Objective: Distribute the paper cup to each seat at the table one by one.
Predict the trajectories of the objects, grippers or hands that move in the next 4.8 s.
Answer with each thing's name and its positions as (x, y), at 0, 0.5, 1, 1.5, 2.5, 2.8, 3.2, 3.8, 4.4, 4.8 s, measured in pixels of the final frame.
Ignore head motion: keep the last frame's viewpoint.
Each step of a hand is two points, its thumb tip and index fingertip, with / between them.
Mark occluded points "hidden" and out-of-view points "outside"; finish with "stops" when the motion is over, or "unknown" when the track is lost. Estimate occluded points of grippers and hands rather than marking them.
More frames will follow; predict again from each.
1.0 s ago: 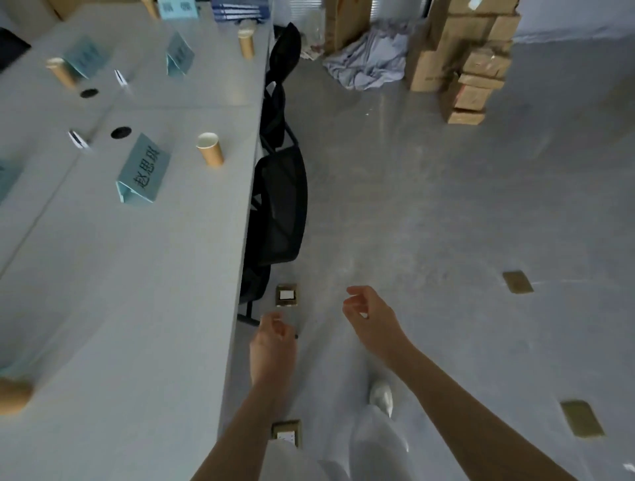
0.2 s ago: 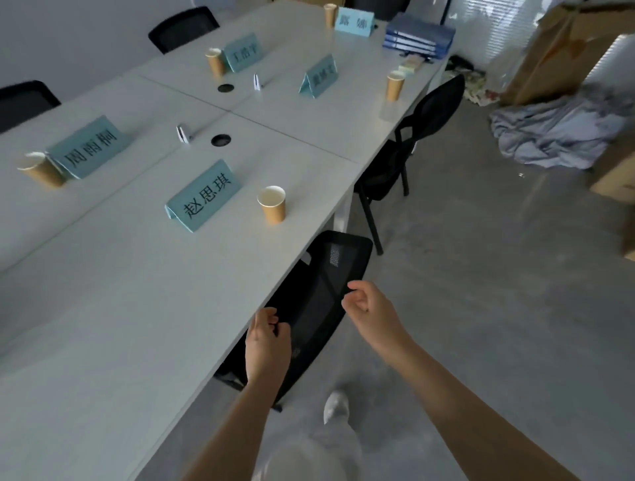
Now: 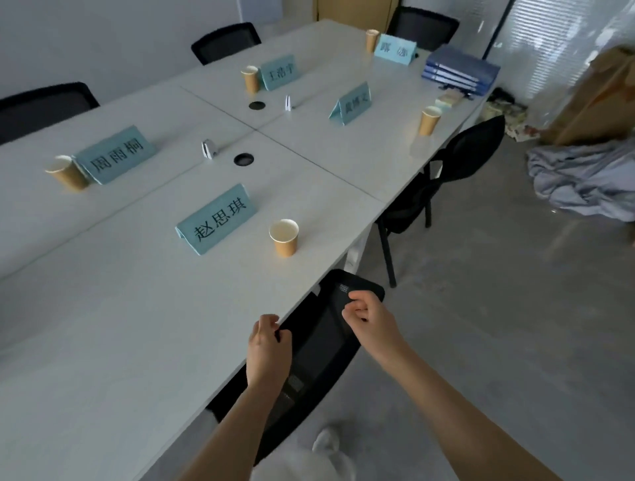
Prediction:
brown paper cup: (285, 238) (285, 238) (287, 236) (283, 198) (255, 187) (255, 187) (255, 187) hidden hidden hidden
brown paper cup: (430, 121) (430, 121) (430, 121) (430, 121) (430, 121) (430, 121) (430, 121) (430, 121) (428, 119) (415, 97)
left hand: (281, 331)/(277, 319) (287, 285)/(276, 280) (274, 271)/(254, 265) (264, 249)/(243, 245) (266, 245)/(244, 243) (300, 231)/(280, 224) (419, 178)/(408, 170) (434, 138)/(423, 135) (411, 139)/(396, 134) (398, 128)/(382, 125)
right hand: (344, 308)/(348, 294) (327, 248)/(328, 235) (293, 250)/(286, 224) (283, 212)/(286, 196) (305, 207)/(303, 199) (366, 186)/(362, 182) (469, 145)/(462, 141) (471, 117)/(469, 111) (433, 121)/(427, 111) (419, 101)/(414, 91)

